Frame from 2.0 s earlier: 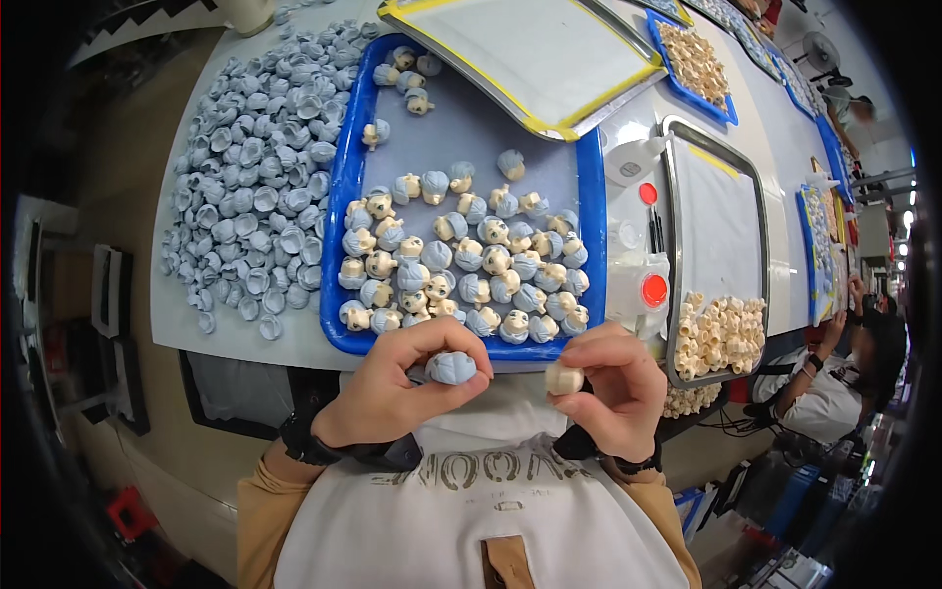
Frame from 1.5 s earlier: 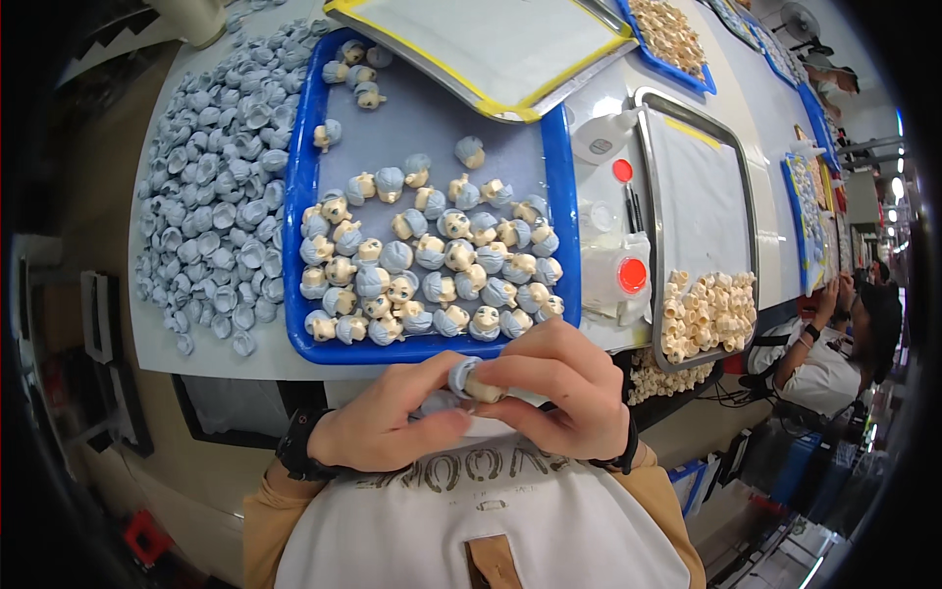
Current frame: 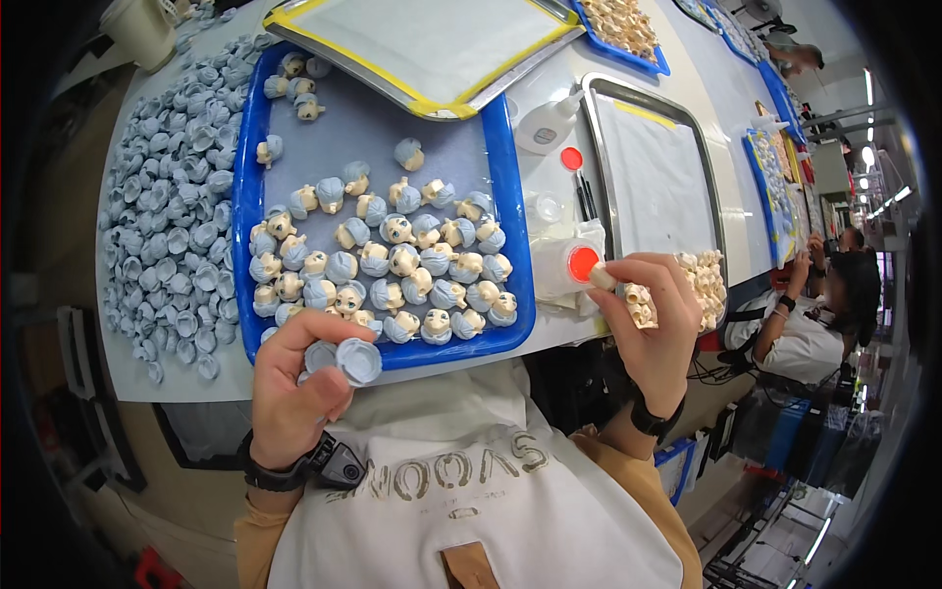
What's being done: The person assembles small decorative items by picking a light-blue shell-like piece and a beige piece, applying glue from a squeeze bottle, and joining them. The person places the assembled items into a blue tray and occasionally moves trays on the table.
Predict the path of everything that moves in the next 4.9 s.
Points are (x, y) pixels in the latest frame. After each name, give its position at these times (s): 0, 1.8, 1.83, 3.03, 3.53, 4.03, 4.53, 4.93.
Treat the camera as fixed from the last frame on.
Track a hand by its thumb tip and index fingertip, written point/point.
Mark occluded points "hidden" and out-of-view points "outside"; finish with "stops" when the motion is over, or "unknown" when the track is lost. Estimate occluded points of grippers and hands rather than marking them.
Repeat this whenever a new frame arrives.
beige doll head: hidden (662, 262) (674, 263) (482, 379) (597, 269) (601, 278) (430, 384) (422, 400)
light-blue hair shell: (322, 358) (340, 349) (343, 350) (418, 378) (248, 303) (353, 364) (413, 376) (409, 397)
light-blue hair shell: hidden hidden hidden hidden (273, 366) (332, 406) (351, 395) (351, 404)
left hand: (331, 377)/(359, 338) (314, 346)/(357, 306) (323, 354)/(358, 310) (402, 387)/(412, 345) (219, 311)/(265, 281) (322, 373)/(363, 329) (409, 397)/(419, 347) (400, 396)/(412, 382)
right hand: (601, 293)/(618, 269) (652, 254)/(661, 245) (658, 255)/(669, 245) (519, 378)/(510, 350) (602, 283)/(603, 254) (605, 294)/(617, 272) (458, 398)/(437, 373) (414, 416)/(413, 362)

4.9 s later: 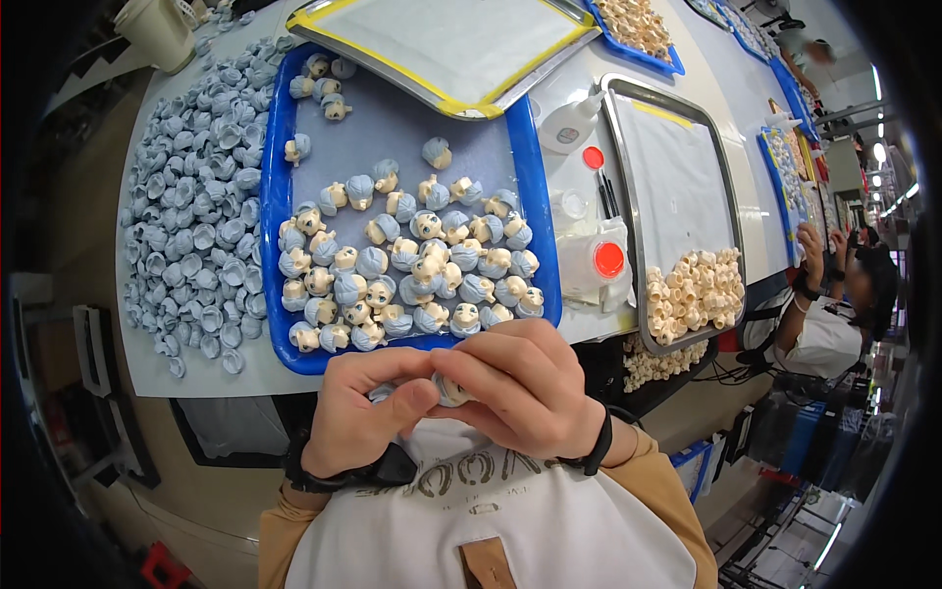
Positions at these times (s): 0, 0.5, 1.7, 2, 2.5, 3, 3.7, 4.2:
beige doll head: hidden hidden (579, 414) (454, 393) (553, 322) (624, 265) (627, 271) (476, 395)
light-blue hair shell: (383, 395) (264, 333) (460, 405) (454, 397) (444, 383) (443, 385) (433, 375) (456, 387)
light-blue hair shell: hidden hidden (410, 403) (402, 399) (388, 392) (379, 392) (371, 383) (389, 391)
left hand: (433, 386)/(444, 374) (211, 318)/(244, 296) (441, 404)/(476, 376) (432, 404)/(461, 371) (428, 390)/(449, 348) (428, 404)/(441, 357) (428, 404)/(430, 347) (451, 416)/(445, 366)
right hand: (445, 407)/(448, 351) (419, 319)/(402, 270) (593, 401)/(605, 406) (470, 425)/(486, 402) (531, 384)/(534, 356) (625, 280)/(633, 250) (627, 290)/(642, 266) (492, 418)/(490, 385)

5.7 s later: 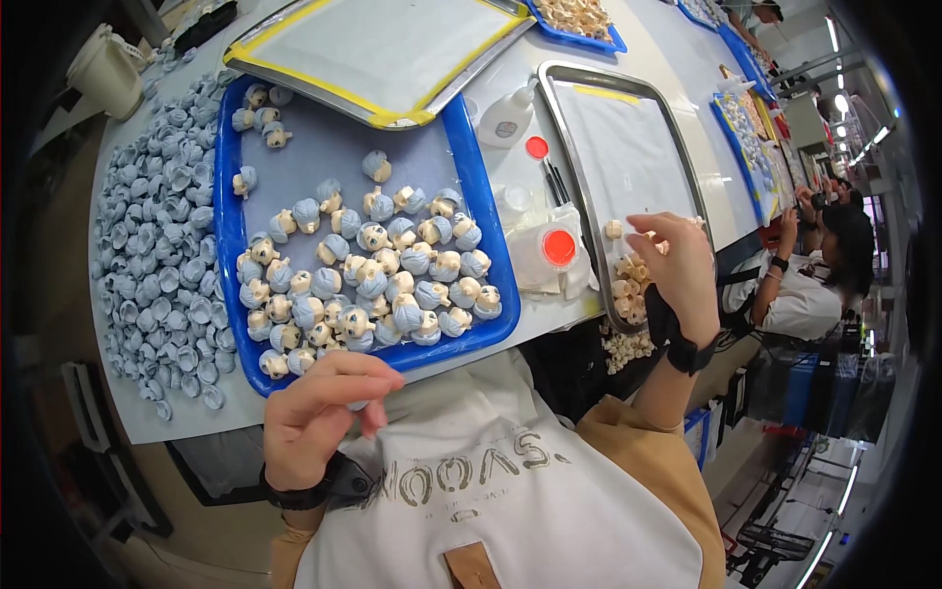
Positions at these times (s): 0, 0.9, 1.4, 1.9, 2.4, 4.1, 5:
beige doll head: (614, 230) (429, 422) (595, 256) (567, 249) (565, 249) (434, 420) (421, 417)
left hand: (358, 423)/(374, 378) (435, 443)/(456, 407) (422, 428)/(438, 386) (418, 422)/(429, 380) (415, 421)/(406, 356) (431, 447)/(379, 370) (427, 437)/(378, 348)
right hand: (635, 242)/(636, 219) (455, 430)/(426, 402) (604, 273)/(607, 241) (579, 259)/(574, 229) (577, 259)/(574, 233) (446, 417)/(431, 413) (440, 400)/(422, 392)

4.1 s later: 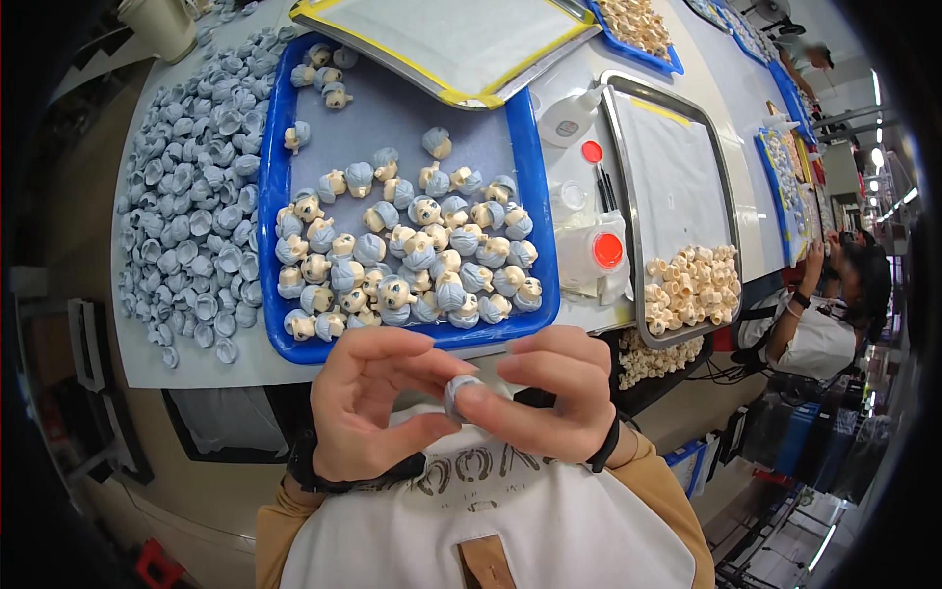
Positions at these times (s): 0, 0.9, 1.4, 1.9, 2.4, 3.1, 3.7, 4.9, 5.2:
beige doll head: (474, 401) (465, 395) (506, 286) (502, 273) hidden hidden hidden hidden hidden
light-blue hair shell: (461, 396) (451, 390) (512, 300) (499, 288) (488, 266) hidden hidden hidden hidden
beige doll head: hidden hidden hidden hidden hidden hidden (615, 371) (497, 366) (633, 256)
light-blue hair shell: hidden hidden hidden hidden hidden hidden (358, 332) (454, 367) (421, 353)
light-blue hair shell: hidden hidden hidden hidden hidden hidden (367, 364) (420, 372) (392, 360)
light-blue hair shell: hidden hidden hidden hidden hidden hidden (344, 372) (391, 377) (370, 370)
light-blue hair shell: hidden hidden hidden hidden hidden hidden (319, 383) (386, 401) (362, 390)
left hand: (457, 431)/(420, 344) (456, 420)/(419, 322) (200, 367)/(132, 353) (178, 335)/(144, 314) (174, 335)/(155, 329) (137, 381)/(146, 370) (334, 323)/(388, 299) (442, 391)/(438, 335) (409, 380)/(417, 318)
right hand: (477, 402)/(471, 394) (472, 385)/(460, 373) (511, 320)/(521, 275) (501, 304)/(513, 265) (508, 289)/(501, 248) (677, 263)/(677, 244) (605, 370)/(600, 339) (526, 368)/(530, 344) (639, 271)/(648, 242)

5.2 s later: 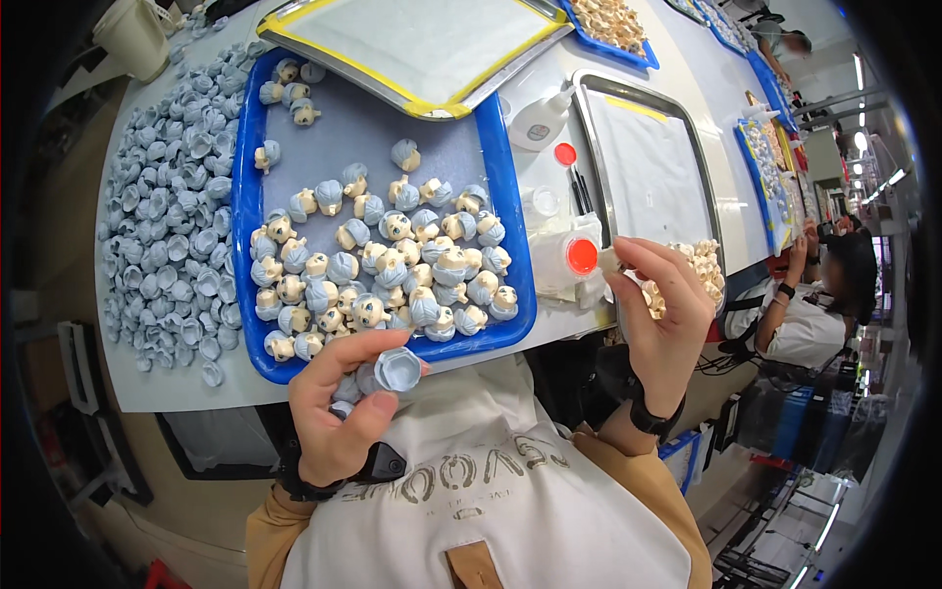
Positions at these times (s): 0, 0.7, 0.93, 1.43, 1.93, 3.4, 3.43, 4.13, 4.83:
beige doll head: (609, 261) (593, 260) (594, 260) (604, 265) (451, 389) hidden hidden hidden hidden
light-blue hair shell: (397, 370) (388, 365) (391, 369) (407, 372) (434, 383) hidden hidden hidden hidden
beige doll head: hidden hidden hidden hidden hidden (645, 296) (645, 296) (464, 394) (595, 258)
light-blue hair shell: (369, 378) (361, 371) (363, 373) (374, 376) (389, 383) (398, 397) (403, 396) (446, 415) (427, 389)
light-blue hair shell: (349, 389) (341, 384) (342, 387) (350, 390) (360, 395) (364, 402) (365, 403) (366, 398) (367, 394)
light-blue hair shell: (341, 409) (335, 407) (338, 408) (346, 414) (363, 419) hidden hidden hidden (362, 416)
left hand: (387, 398)/(392, 334) (374, 390)/(370, 322) (379, 397)/(377, 341) (398, 400)/(393, 345) (433, 412)/(423, 361) (386, 407)/(410, 359) (389, 410)/(411, 363) (435, 417)/(463, 392) (423, 419)/(427, 362)
right hand: (617, 275)/(624, 245) (603, 273)/(603, 248) (604, 274)/(608, 251) (608, 283)/(622, 258) (478, 402)/(466, 381) (641, 290)/(635, 267) (641, 291)/(634, 269) (487, 405)/(476, 386) (601, 270)/(600, 240)

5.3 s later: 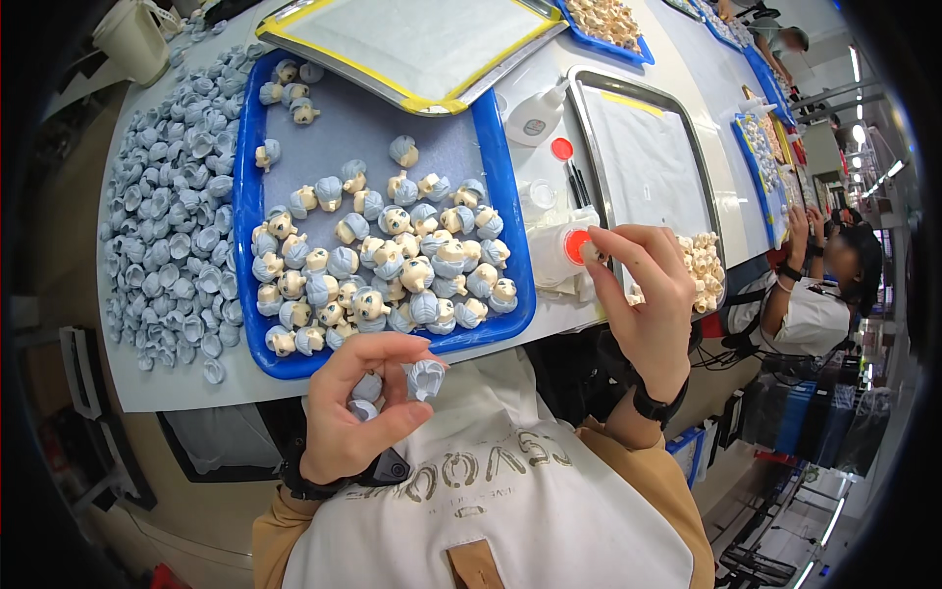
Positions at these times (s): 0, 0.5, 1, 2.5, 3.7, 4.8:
beige doll head: (593, 250) (564, 358) (456, 390) hidden hidden hidden
beige doll head: hidden hidden hidden hidden (470, 376) (598, 258)
light-blue hair shell: (367, 387) (371, 385) hidden (291, 361) (436, 398) (394, 371)
light-blue hair shell: (362, 411) (369, 410) (372, 423) (302, 397) (383, 405) (349, 390)
left hand: (425, 409)/(420, 351) (443, 410)/(421, 354) (449, 411)/(424, 372) (269, 374)/(307, 316) (428, 416)/(441, 357) (387, 392)/(386, 341)
right hand: (599, 264)/(601, 236) (564, 362)/(586, 324) (467, 404)/(463, 371) (658, 294)/(655, 275) (509, 363)/(504, 335) (602, 268)/(613, 247)

